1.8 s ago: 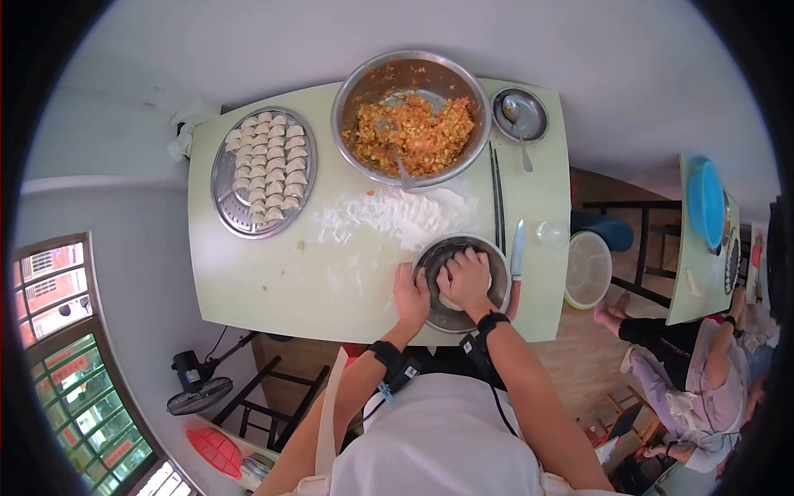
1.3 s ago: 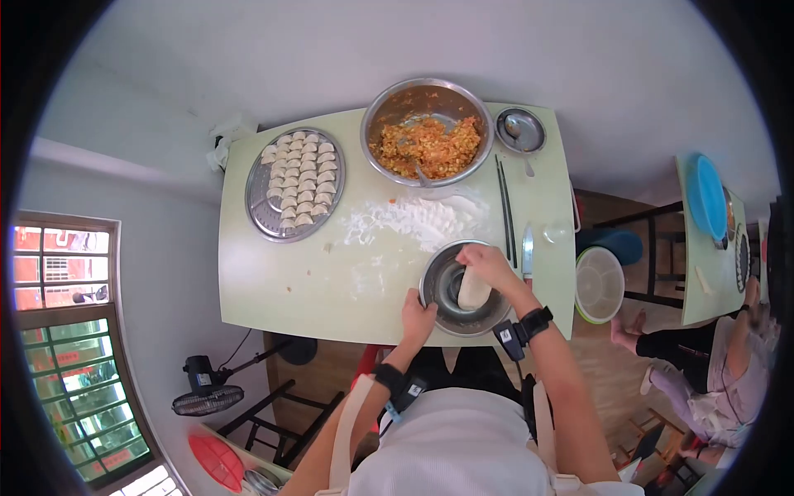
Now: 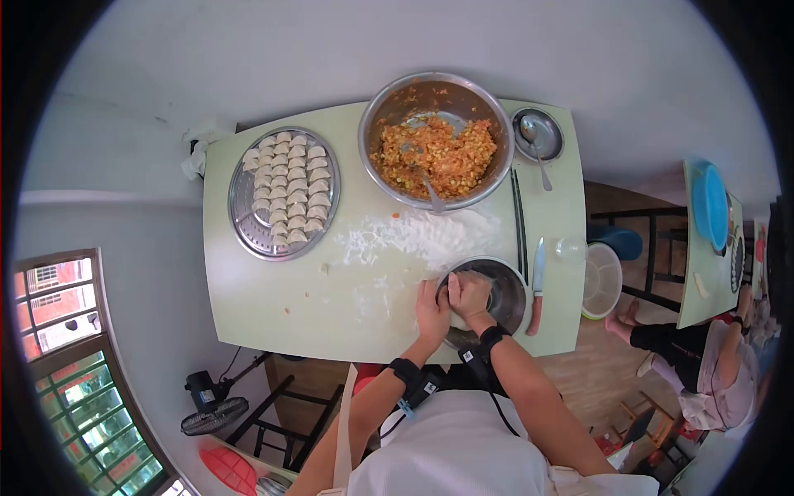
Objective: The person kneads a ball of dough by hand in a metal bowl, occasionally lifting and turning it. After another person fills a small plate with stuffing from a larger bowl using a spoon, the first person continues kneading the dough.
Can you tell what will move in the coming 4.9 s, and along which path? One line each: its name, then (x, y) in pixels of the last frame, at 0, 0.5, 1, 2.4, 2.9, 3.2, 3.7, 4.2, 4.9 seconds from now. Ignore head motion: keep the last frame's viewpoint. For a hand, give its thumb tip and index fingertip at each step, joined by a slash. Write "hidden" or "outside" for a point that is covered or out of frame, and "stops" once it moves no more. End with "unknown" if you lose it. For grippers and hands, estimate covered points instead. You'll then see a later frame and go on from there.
ball of white dough: (468, 310) (471, 320) (470, 322) (473, 312) (468, 302) (472, 305) (486, 315) (484, 297) (488, 319)
right hand: (451, 273)/(457, 288) (465, 282)/(465, 298) (455, 296)/(458, 304) (453, 298)/(461, 302) (449, 289)/(456, 290) (448, 297)/(455, 296) (463, 310)/(470, 312) (448, 302)/(451, 295) (489, 290)/(495, 288)

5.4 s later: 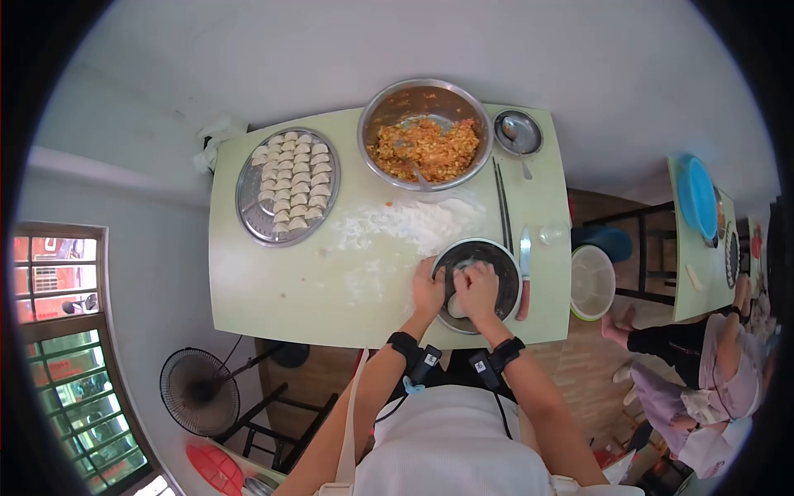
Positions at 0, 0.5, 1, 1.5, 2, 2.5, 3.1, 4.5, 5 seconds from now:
ball of white dough: (463, 301) (459, 292) (458, 293) (467, 290) (459, 285) (469, 300) (470, 288) (478, 289) (475, 282)
right hand: (457, 267)/(466, 278) (446, 267)/(449, 277) (450, 274)/(448, 279) (449, 278)/(455, 283) (440, 265)/(448, 272) (460, 274)/(466, 284) (453, 273)/(458, 277) (450, 286)/(456, 285) (448, 266)/(454, 270)

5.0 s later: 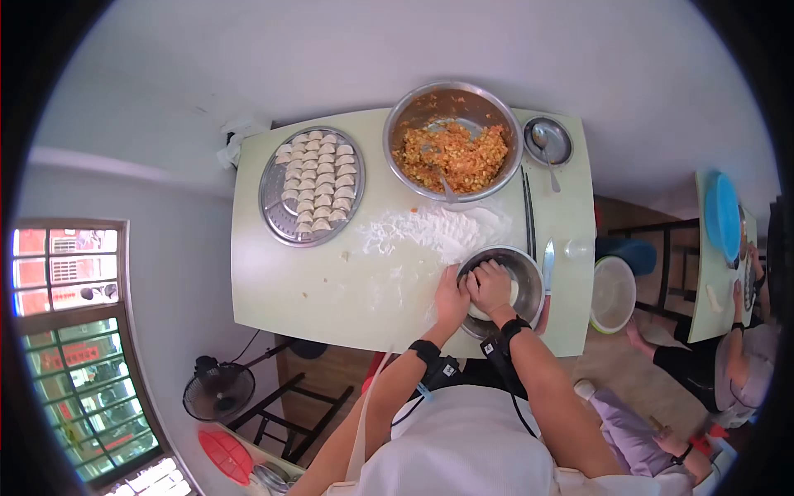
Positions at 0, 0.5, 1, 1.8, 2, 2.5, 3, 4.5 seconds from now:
ball of white dough: (496, 295) (505, 320) (509, 300) (481, 331) (478, 338) (454, 329) (404, 325) (398, 300)
small steel mixing bowl: (499, 293) (500, 294) (499, 294) (474, 311) (473, 312) (442, 305) (405, 306) (404, 289)
left hand: (463, 279)/(460, 267) (463, 277)/(460, 264) (462, 281)/(460, 268) (437, 308)/(430, 295) (438, 293)/(431, 280) (409, 291)/(406, 285) (375, 283)/(372, 276) (366, 284)/(363, 279)
right hand: (470, 277)/(476, 281) (487, 305)/(496, 316) (476, 294)/(482, 300) (458, 299)/(469, 311) (467, 281)/(473, 285) (441, 301)/(456, 293) (378, 285)/(394, 288) (369, 283)/(380, 283)

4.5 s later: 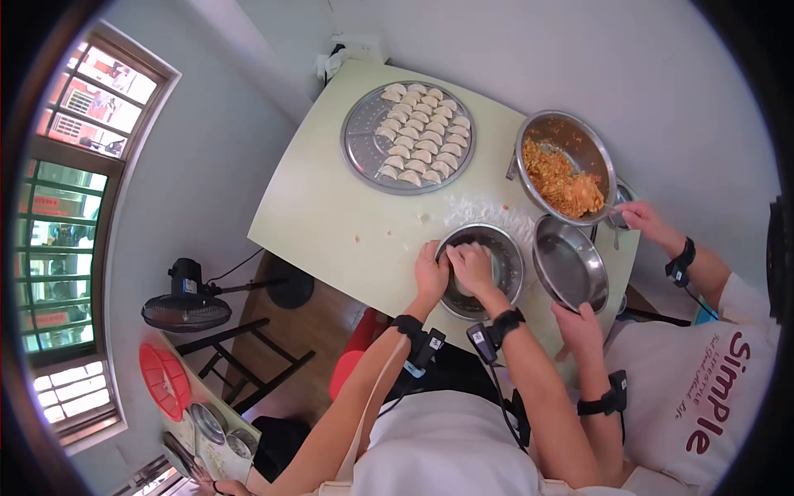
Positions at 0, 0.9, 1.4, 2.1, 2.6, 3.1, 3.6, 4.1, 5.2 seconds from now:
ball of white dough: (471, 279) (477, 281) (476, 275) (477, 301) (482, 288) (463, 281) (463, 286) (461, 276) (458, 282)
left hand: (443, 253)/(442, 246) (447, 253)/(445, 248) (448, 250)/(442, 246) (453, 258)/(448, 252) (454, 255)/(450, 252) (439, 264)/(435, 264) (448, 261)/(436, 255) (443, 260)/(435, 265) (439, 252)/(432, 262)
right hand: (452, 252)/(457, 257) (464, 258)/(467, 268) (465, 238)/(466, 249) (455, 287)/(462, 289) (448, 269)/(454, 264) (487, 245)/(474, 251) (475, 278)/(489, 270) (451, 258)/(456, 263) (461, 255)/(454, 267)

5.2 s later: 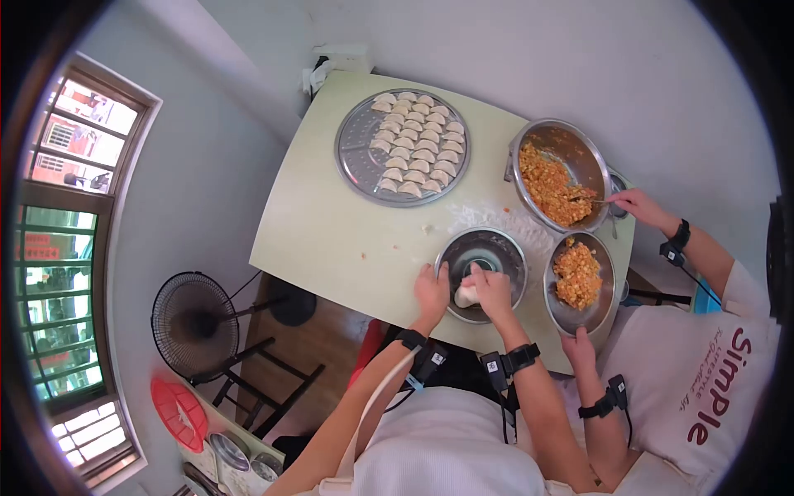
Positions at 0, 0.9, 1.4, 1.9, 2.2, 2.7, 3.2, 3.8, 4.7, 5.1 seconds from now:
ball of white dough: (469, 294) (475, 271) (469, 277) (474, 290) (479, 287) (475, 275) (483, 304) (477, 281) (481, 290) (486, 278)
left hand: (446, 265)/(440, 274) (446, 268)/(441, 275) (454, 302)/(445, 313) (441, 270)/(434, 259) (443, 271)/(434, 260) (445, 265)/(435, 255) (448, 262)/(439, 253) stops
right hand: (470, 268)/(463, 279) (456, 238)/(461, 253) (486, 244)/(480, 250) (449, 283)/(463, 291) (461, 274)/(471, 285) (463, 245)/(470, 252) (462, 298)/(474, 298) (452, 276)/(461, 273) (466, 276)/(472, 279) (458, 270)/(464, 264)

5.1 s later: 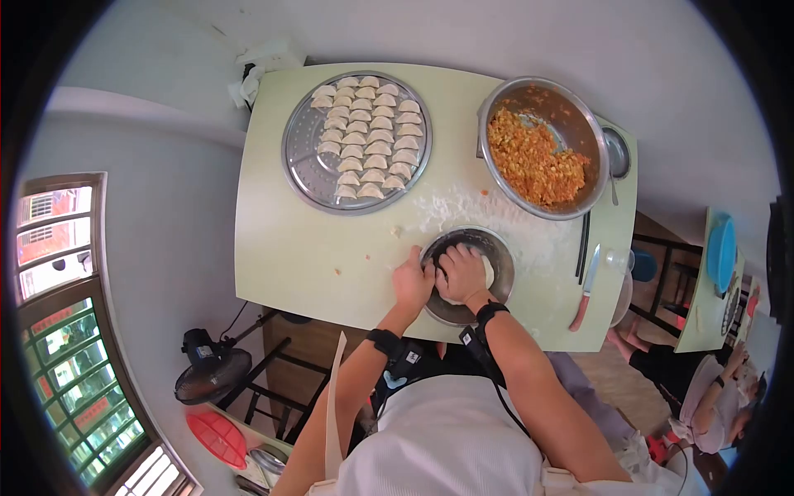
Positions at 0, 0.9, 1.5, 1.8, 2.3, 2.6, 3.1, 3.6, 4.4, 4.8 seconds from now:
ball of white dough: (470, 277) (478, 291) (474, 281) (473, 313) (479, 305) (477, 297) (469, 303) (467, 316) (459, 293) (464, 308)
left hand: (431, 262)/(421, 254) (435, 258)/(424, 252) (434, 258)/(423, 252) (435, 264)/(425, 256) (439, 265)/(428, 259) (439, 264)/(429, 259) (432, 277)/(420, 273) (433, 280)/(421, 276) (431, 283)/(421, 279) (431, 275)/(419, 272)
right hand: (438, 273)/(444, 265) (453, 280)/(461, 285) (443, 273)/(450, 264) (459, 293)/(470, 296) (456, 289)/(463, 296) (449, 283)/(457, 287) (465, 274)/(465, 271) (460, 300)/(480, 295) (442, 266)/(447, 274) (456, 278)/(458, 295)

